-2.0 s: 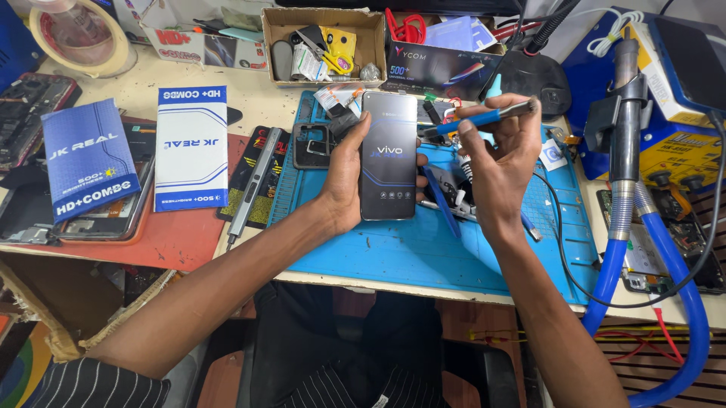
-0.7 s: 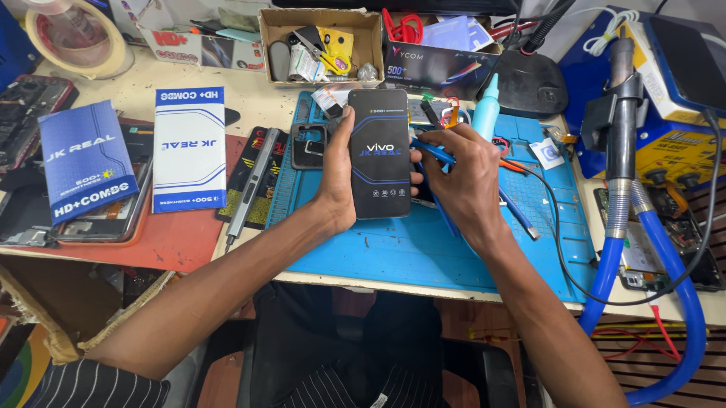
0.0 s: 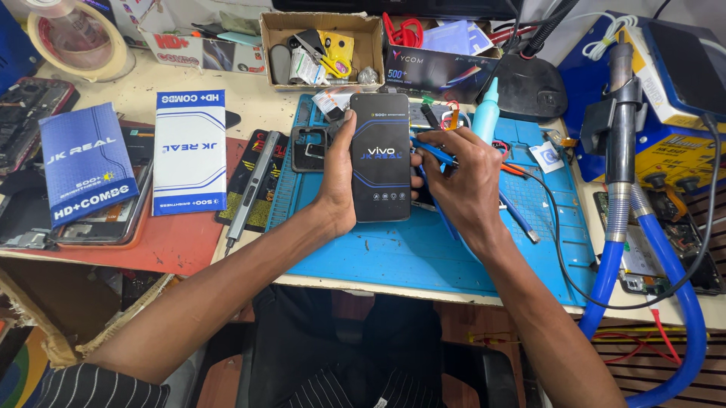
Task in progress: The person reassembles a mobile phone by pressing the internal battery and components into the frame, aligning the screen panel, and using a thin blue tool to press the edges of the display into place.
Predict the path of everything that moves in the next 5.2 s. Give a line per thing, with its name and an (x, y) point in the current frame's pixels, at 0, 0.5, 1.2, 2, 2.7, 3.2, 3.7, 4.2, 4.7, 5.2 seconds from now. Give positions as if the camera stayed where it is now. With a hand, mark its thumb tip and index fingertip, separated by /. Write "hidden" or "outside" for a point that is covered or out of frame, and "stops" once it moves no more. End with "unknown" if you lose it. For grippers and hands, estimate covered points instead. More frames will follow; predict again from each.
blue-handled craft knife with silver ends: (438, 154) (438, 147) (458, 125) (424, 129) (436, 116) (424, 126) (429, 124) (428, 123) (427, 126) (433, 122)
left hand: (346, 110)/(408, 139) (345, 110)/(407, 138) (345, 109)/(406, 135) (394, 142)/(407, 148) (385, 133)/(408, 143) (398, 147)/(405, 145) (402, 162)/(394, 139) (405, 165)/(397, 139) (370, 120)/(405, 132) (354, 119)/(395, 128)
right hand: (424, 151)/(421, 131) (423, 145)/(429, 130) (449, 127)/(457, 121) (430, 139)/(437, 122) (434, 135)/(446, 113) (427, 145)/(434, 120) (428, 145)/(434, 117) (428, 143)/(435, 118) (427, 143)/(434, 118) (429, 140)/(437, 113)

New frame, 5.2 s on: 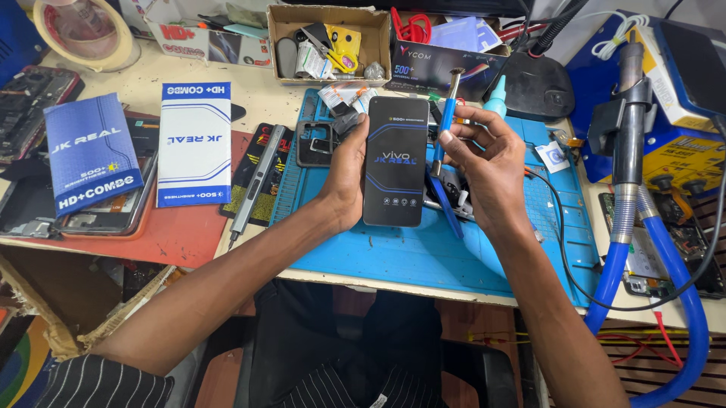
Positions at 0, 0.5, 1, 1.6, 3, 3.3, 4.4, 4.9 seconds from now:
black Vivo smartphone with open back: (396, 161) (397, 159) (394, 144) (403, 151) (409, 141) (394, 151) (402, 162) (402, 163)
blue-handled craft knife with silver ends: (446, 120) (434, 132) (473, 149) hidden hidden (448, 176) stops
left hand: (364, 115)/(406, 126) (364, 108)/(402, 117) (347, 101)/(406, 112) (371, 114)/(411, 117) (417, 115)/(413, 108) (409, 140)/(424, 135) (416, 166)/(426, 148) (411, 166)/(426, 147)
right hand: (441, 138)/(450, 111) (433, 147)/(440, 121) (445, 133)/(442, 117) (415, 166)/(408, 155) (411, 148)/(425, 153) (421, 148)/(420, 133) (429, 154)/(438, 147) (429, 154)/(437, 147)

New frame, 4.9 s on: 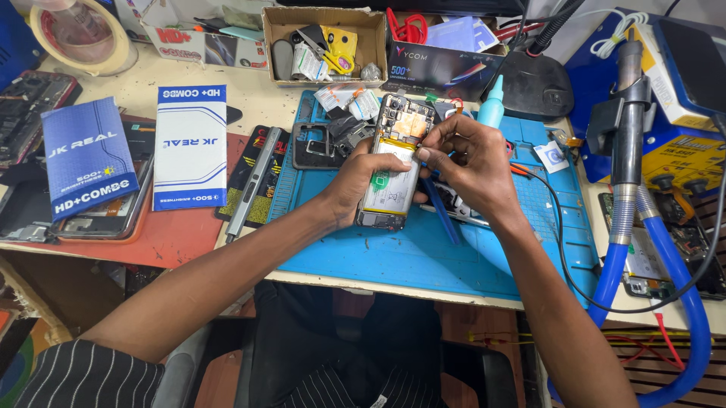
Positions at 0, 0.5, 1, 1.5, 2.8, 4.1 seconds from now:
left hand: (403, 165)/(419, 147) (402, 162)/(418, 144) (402, 159)/(417, 144) (404, 159)/(421, 139) (408, 159)/(422, 139) (373, 121)/(380, 114)
right hand: (421, 153)/(429, 146) (418, 152)/(429, 145) (418, 150)/(430, 138) (432, 136)/(436, 106) (425, 139)/(439, 100) (410, 175)/(405, 166)

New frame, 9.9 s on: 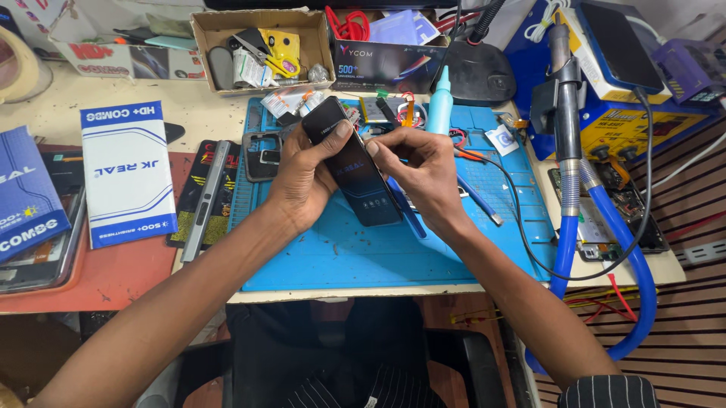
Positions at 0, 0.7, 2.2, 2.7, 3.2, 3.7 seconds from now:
black Vivo smartphone with open back: (352, 162) (348, 163) (364, 147) (346, 146) stops
left hand: (344, 128)/(335, 120) (341, 130)/(338, 124) (358, 140)/(382, 143) (331, 122)/(372, 130) (329, 124)/(381, 138) (321, 120)/(380, 137)
right hand: (369, 148)/(367, 151) (369, 150)/(366, 151) (390, 132)/(391, 135) (415, 115)/(410, 123) (394, 122)/(394, 127) (384, 112)/(376, 133)

